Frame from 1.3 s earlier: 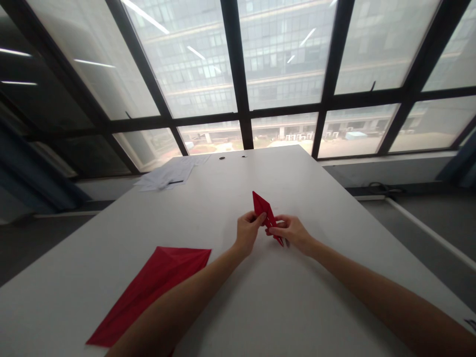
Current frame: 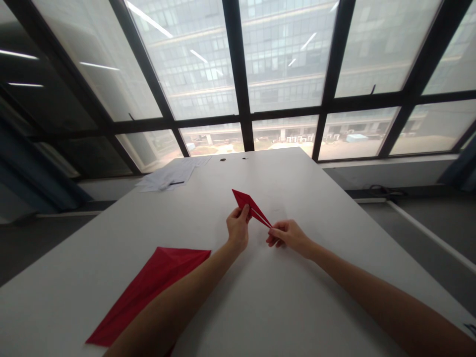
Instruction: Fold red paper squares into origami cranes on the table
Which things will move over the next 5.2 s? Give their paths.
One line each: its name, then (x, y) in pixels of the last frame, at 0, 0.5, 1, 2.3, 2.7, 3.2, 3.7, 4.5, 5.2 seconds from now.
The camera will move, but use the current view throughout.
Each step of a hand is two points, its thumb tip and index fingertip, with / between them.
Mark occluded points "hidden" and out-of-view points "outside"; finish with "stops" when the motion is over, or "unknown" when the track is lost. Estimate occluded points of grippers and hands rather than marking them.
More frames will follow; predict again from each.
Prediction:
red origami crane: (248, 205) (255, 206) (278, 217) (277, 219) (277, 217) (278, 215) (279, 215) (282, 216) (285, 213)
left hand: (249, 206)/(248, 207) (256, 207)/(255, 207) (274, 219)/(277, 221) (275, 222)/(275, 224) (273, 226)/(273, 222) (273, 224)/(276, 222) (273, 225)/(278, 219) (272, 226)/(280, 220) (275, 233)/(283, 228)
right hand: (268, 229)/(270, 238) (280, 215)/(277, 216) (279, 215)/(278, 218) (279, 218)/(277, 217) (279, 216)/(276, 215) (278, 219)/(276, 218) (280, 217)/(278, 216) (284, 214)/(281, 214) (288, 210)/(284, 212)

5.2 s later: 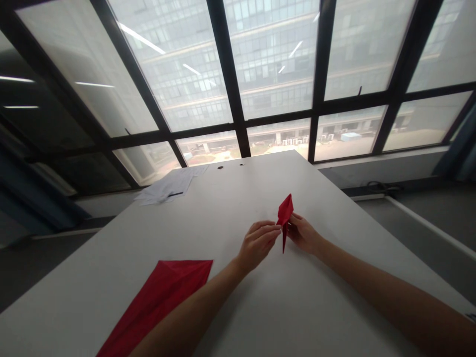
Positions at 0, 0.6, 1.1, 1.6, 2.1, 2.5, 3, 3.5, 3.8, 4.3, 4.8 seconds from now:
red origami crane: (285, 216) (281, 219) (275, 225) stops
left hand: (276, 237)/(284, 232) (279, 240)/(284, 228) (273, 229)/(272, 223) (272, 226)/(267, 220) (272, 224)/(274, 220) (274, 227)/(274, 221) (271, 224)/(272, 226) (271, 224)/(270, 226) (271, 223)/(266, 218) (274, 226)/(275, 226) (276, 227)/(274, 231)
right hand: (287, 214)/(284, 215) (284, 219)/(279, 220) (276, 227)/(271, 226) (277, 228)/(271, 227) (278, 224)/(273, 223) (277, 223)/(273, 223) (276, 224)/(273, 224) (275, 226)/(273, 227) (275, 226)/(272, 225) stops

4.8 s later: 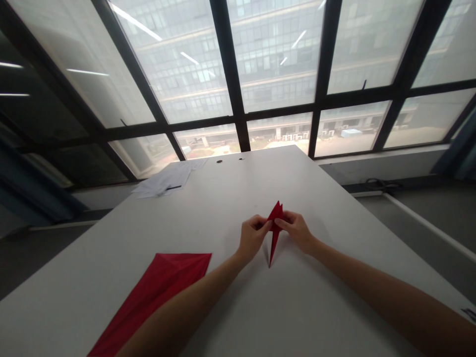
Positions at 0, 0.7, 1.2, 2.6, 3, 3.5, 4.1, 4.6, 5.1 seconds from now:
red origami crane: (276, 219) (278, 225) (279, 227) (268, 211) (262, 211) (261, 212) (261, 215) stops
left hand: (274, 222)/(272, 226) (277, 227)/(272, 233) (277, 228)/(274, 233) (270, 220)/(270, 218) (266, 217)/(264, 217) (267, 218)/(267, 219) (269, 218)/(268, 219) (272, 220)/(268, 222) (272, 222)/(269, 225)
right hand: (275, 220)/(274, 219) (278, 215)/(277, 218) (280, 211)/(278, 214) (272, 223)/(275, 215) (272, 224)/(274, 222) (273, 224)/(273, 225) (274, 223)/(273, 224) stops

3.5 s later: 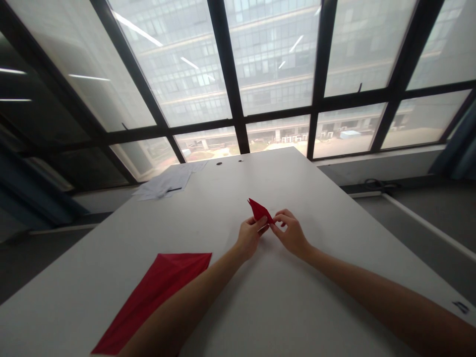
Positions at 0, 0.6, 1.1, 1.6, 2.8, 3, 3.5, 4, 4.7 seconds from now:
red origami crane: (260, 212) (260, 215) (260, 216) (261, 218) (266, 221) (266, 220) stops
left hand: (266, 218)/(266, 219) (268, 218)/(267, 219) (270, 220)/(267, 222) (270, 221)/(268, 225) (275, 230)/(274, 231) (275, 231)/(274, 231) (272, 224)/(271, 226) (273, 225)/(272, 221) (267, 217)/(269, 220)

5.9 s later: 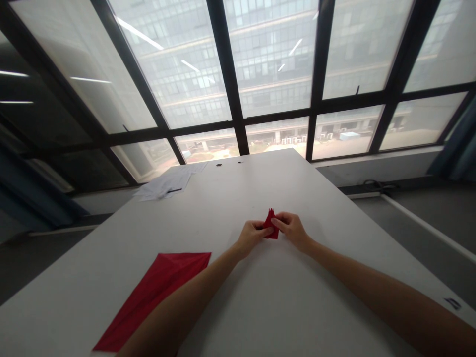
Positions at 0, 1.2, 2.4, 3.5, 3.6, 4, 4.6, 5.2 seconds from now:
left hand: (275, 228)/(275, 229) (266, 218)/(266, 223) (261, 215)/(259, 207) (262, 217)/(262, 216) (262, 217)/(262, 216) (262, 217)/(262, 217) (264, 213)/(261, 211) (262, 215)/(264, 213)

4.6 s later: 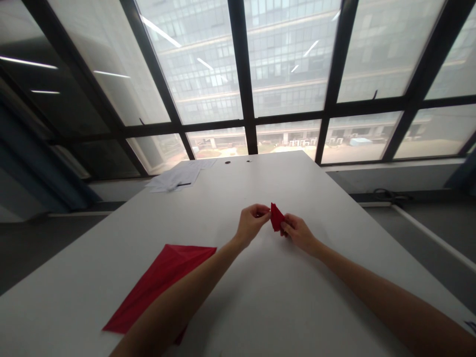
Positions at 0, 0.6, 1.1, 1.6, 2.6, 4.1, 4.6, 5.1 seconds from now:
left hand: (273, 213)/(270, 211) (271, 214)/(273, 213) (273, 214)/(273, 212) (273, 213)/(271, 212) (271, 210)/(266, 200) (278, 222)/(278, 223) (271, 213)/(278, 221) (276, 222)/(276, 216)

